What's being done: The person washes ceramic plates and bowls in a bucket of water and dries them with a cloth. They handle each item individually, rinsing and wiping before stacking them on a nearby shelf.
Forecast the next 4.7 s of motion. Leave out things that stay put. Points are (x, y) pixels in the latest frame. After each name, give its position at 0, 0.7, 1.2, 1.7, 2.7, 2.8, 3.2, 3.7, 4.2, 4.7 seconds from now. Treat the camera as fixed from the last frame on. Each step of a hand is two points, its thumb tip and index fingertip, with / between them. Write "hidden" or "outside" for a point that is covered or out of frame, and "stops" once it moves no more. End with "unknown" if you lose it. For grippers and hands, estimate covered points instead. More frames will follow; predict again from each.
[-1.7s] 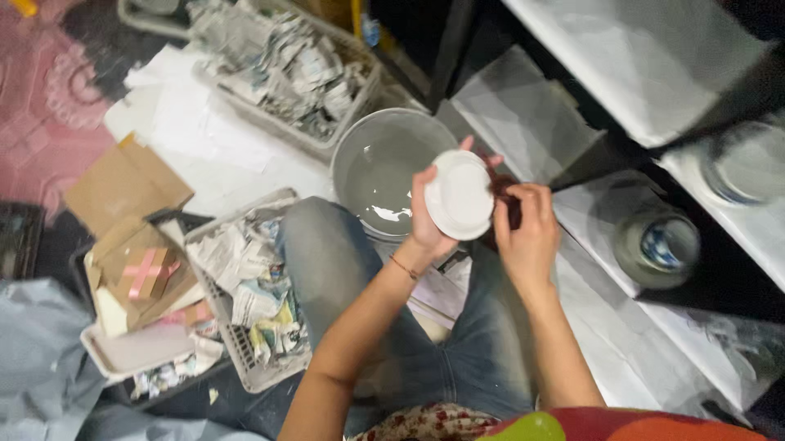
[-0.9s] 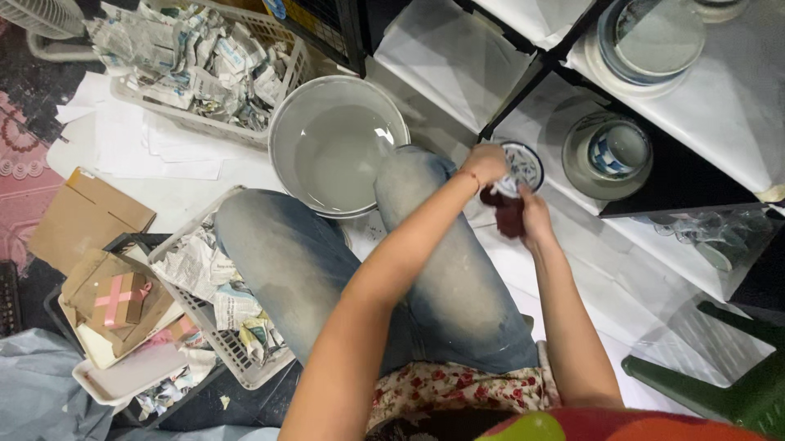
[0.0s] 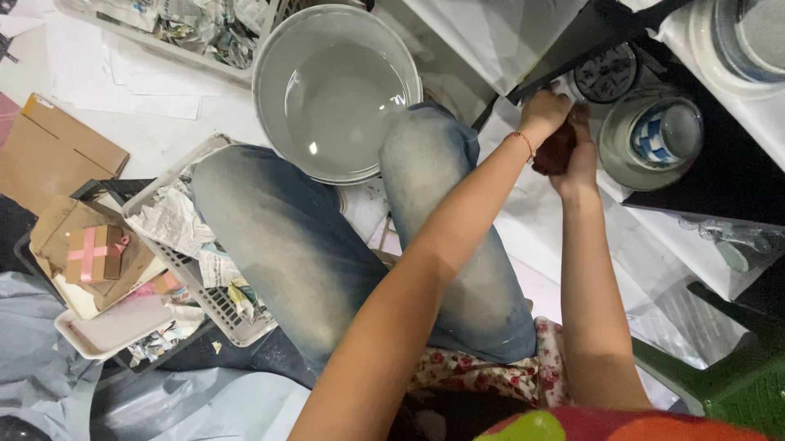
maroon cloth: (554, 147) (421, 177) outside outside outside stops
stack of blue-rimmed plates: (754, 34) (754, 34) (754, 34) (754, 34) (693, 32) (696, 34) (784, 70) outside outside outside
small white plate: (730, 59) (730, 59) (730, 59) (730, 59) (730, 59) (730, 59) (730, 59) (730, 59) (730, 59) (656, 159)
left hand: (573, 90)/(566, 92) (421, 111)/(418, 92) outside outside (621, 40)/(616, 19) (623, 42)/(619, 18) (698, 77)/(695, 32) (732, 122)/(728, 86) (638, 93)/(630, 60) (598, 139)/(578, 127)
right hand: (577, 119)/(558, 112) (415, 188)/(440, 121) outside outside (715, 53)/(710, 44) (717, 60)/(714, 46) outside outside (692, 147)/(741, 110) (621, 195)/(633, 185)

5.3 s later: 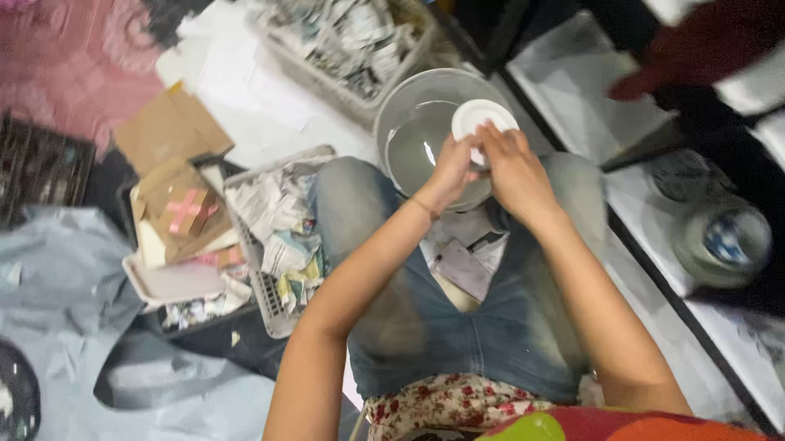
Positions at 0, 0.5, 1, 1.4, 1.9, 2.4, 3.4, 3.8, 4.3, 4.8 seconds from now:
maroon cloth: (705, 47) (705, 47) (705, 47) (705, 47) (705, 47) (705, 47) (705, 47) (705, 47) (705, 47) (564, 61)
small white plate: (483, 129) (427, 150) (422, 145) (420, 155) (440, 158) (434, 149) (432, 155) (422, 167) (449, 130) (454, 121)
left hand: (476, 141)/(482, 136) (422, 153)/(427, 159) (411, 151)/(423, 171) (407, 149)/(421, 166) (419, 160)/(431, 174) (417, 155)/(401, 174) (433, 159)/(429, 164) (443, 159)/(435, 145) (436, 113)/(434, 110) (402, 99)/(444, 83)
right hand: (498, 169)/(483, 131) (437, 178)/(429, 163) (430, 160)/(421, 154) (430, 162)/(426, 148) (442, 133)/(446, 154) (444, 127)/(447, 144) (457, 177)/(455, 169) (462, 170)/(462, 162) (494, 131)/(475, 113) unknown

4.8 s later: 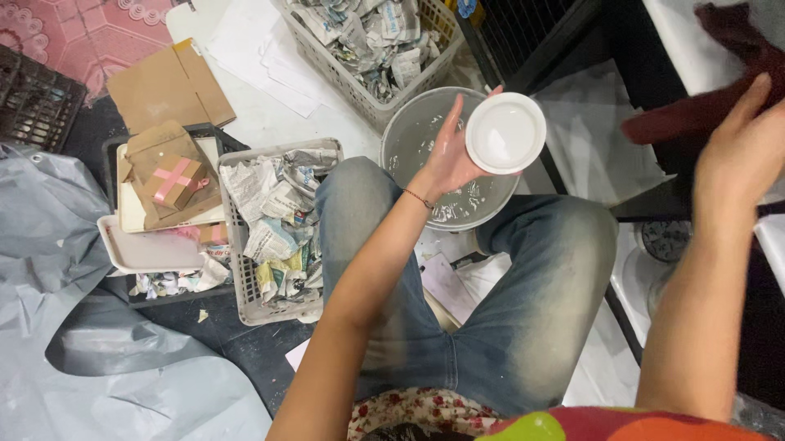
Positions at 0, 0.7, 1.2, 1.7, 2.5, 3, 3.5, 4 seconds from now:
maroon cloth: (589, 113) (476, 89) (493, 57) (475, 78) (528, 91) (492, 146) (495, 119) (452, 82)
small white plate: (505, 134) (475, 65) (473, 65) (444, 46) (481, 80) (500, 69) (533, 76) (481, 93)
left hand: (460, 101)/(502, 95) (448, 54)/(478, 39) (458, 54)/(481, 41) (413, 29)/(441, 8) (465, 58)/(484, 50) (442, 56)/(462, 50) (469, 78)/(517, 97) (437, 76)/(459, 73)

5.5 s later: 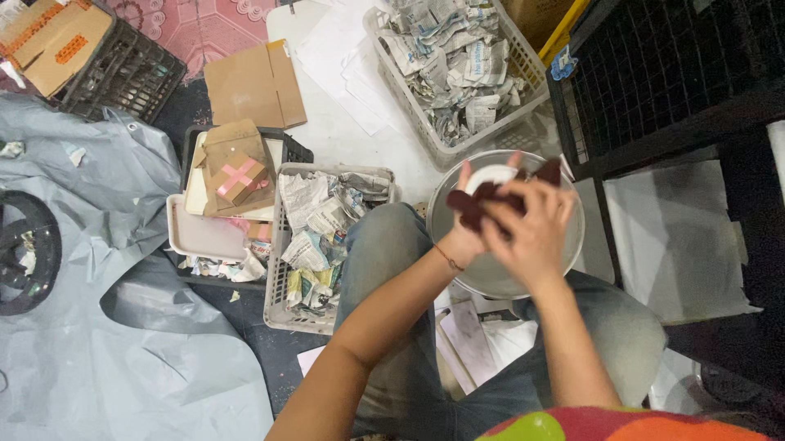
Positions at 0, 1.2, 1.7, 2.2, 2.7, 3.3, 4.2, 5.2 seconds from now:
maroon cloth: (497, 200) (508, 188) (515, 180) (590, 174) (542, 215) (521, 217) outside outside
small white plate: (494, 190) (505, 206) (509, 225) (541, 194) (528, 184) (537, 196) outside (698, 393)
left hand: (465, 157)/(527, 150) (478, 165)/(521, 163) (504, 178)/(526, 187) (519, 160)/(531, 165) (496, 153)/(541, 148) (520, 170)/(548, 162) (662, 370)/(665, 374) (669, 369)/(663, 355)
right hand: (486, 220)/(486, 202) (512, 195)/(524, 178) (517, 192)/(532, 175) (575, 190)/(595, 177) (506, 220)/(512, 196) (514, 224)/(520, 212) outside (669, 388)/(671, 385)

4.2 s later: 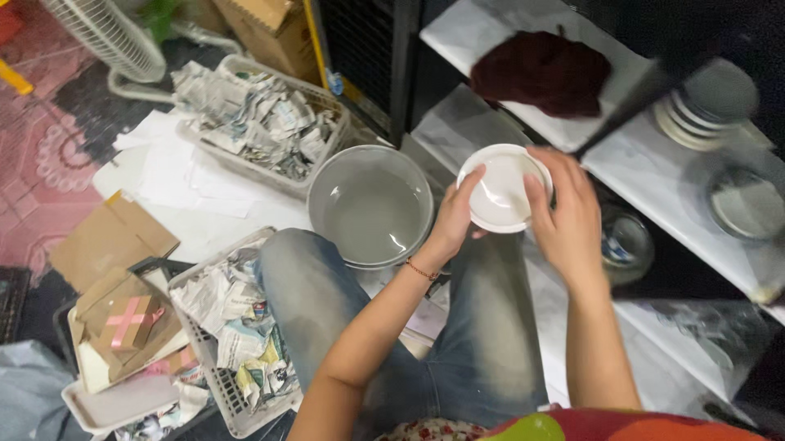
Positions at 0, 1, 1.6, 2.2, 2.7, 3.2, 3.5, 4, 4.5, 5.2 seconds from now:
small white plate: (504, 187) (574, 195) (577, 174) (579, 174) (573, 171) (587, 178) stops
stack of gray bowls with white rims: (714, 100) (714, 100) (714, 100) (714, 100) (714, 100) (714, 100) (714, 100) (714, 100) (714, 100) (698, 83)
small cream bowl: (687, 130) (687, 130) (687, 130) (687, 130) (687, 130) (687, 130) (687, 130) (687, 130) (687, 130) (677, 111)
left hand: (481, 170)/(498, 178) (558, 203)/(551, 198) (569, 187)/(572, 186) (571, 187)/(568, 185) (561, 189)/(557, 189) (571, 193)/(571, 195) (602, 237)/(598, 232) (677, 244)/(679, 213) (675, 130)/(671, 108) (671, 104)/(667, 92)
right hand: (531, 180)/(536, 157) (572, 216)/(574, 215) (582, 191)/(568, 185) (588, 190)/(571, 183) (584, 189)/(565, 181) (583, 204)/(562, 194) (603, 249)/(598, 234) (719, 237)/(722, 230) (726, 139)/(756, 107) (686, 106)/(724, 68)

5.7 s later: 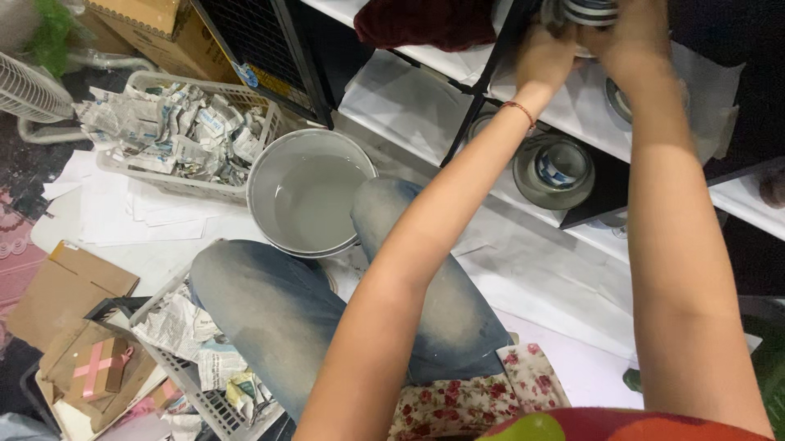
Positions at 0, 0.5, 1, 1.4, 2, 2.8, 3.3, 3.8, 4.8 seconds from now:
stack of gray bowls with white rims: (586, 10) (595, 13) (583, 8) (571, 20) (577, 33) hidden hidden hidden hidden
small cream bowl: (574, 49) (582, 64) (539, 70) (510, 98) (456, 138) (297, 175) (317, 201) (308, 194) (301, 206)
left hand: (577, 22)/(554, 24) (587, 34)/(563, 52) (542, 75)/(509, 59) (507, 107)/(470, 69) (459, 132)/(453, 89) (321, 181)/(310, 169) (325, 203)/(332, 206) (312, 191)/(332, 201) (319, 208)/(338, 205)
right hand: (582, 38)/outside (598, 39)/outside (566, 47)/outside (547, 64)/(564, 3) (528, 92)/(549, 60) (332, 173)/(334, 152) (351, 205)/(360, 196) (335, 195)/(344, 194) (331, 222)/(321, 210)

